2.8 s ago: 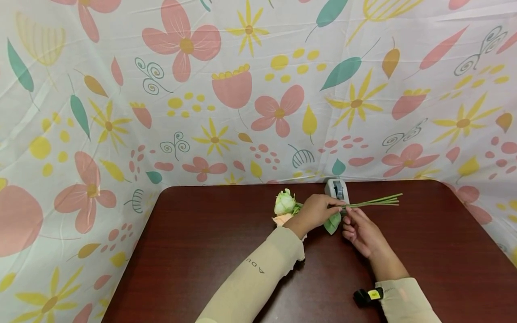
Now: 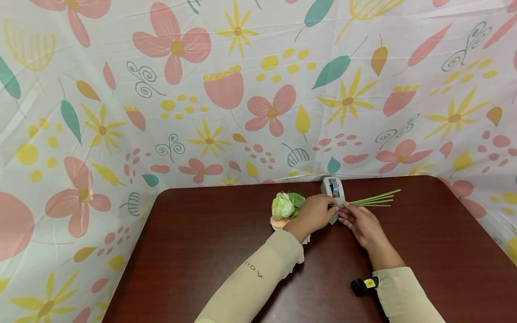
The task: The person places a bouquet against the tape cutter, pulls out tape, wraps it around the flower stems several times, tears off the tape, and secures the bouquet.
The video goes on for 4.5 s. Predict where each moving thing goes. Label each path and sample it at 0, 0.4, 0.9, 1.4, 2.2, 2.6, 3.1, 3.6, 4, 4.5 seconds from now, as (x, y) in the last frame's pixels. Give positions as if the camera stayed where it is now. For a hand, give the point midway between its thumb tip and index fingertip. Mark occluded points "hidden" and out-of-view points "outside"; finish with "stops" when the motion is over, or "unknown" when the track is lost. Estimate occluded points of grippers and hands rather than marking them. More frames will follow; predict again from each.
right hand: (352, 205) (351, 204) (355, 203) (355, 203) (356, 207) (357, 210) (358, 213) (357, 208) (353, 213) (352, 215)

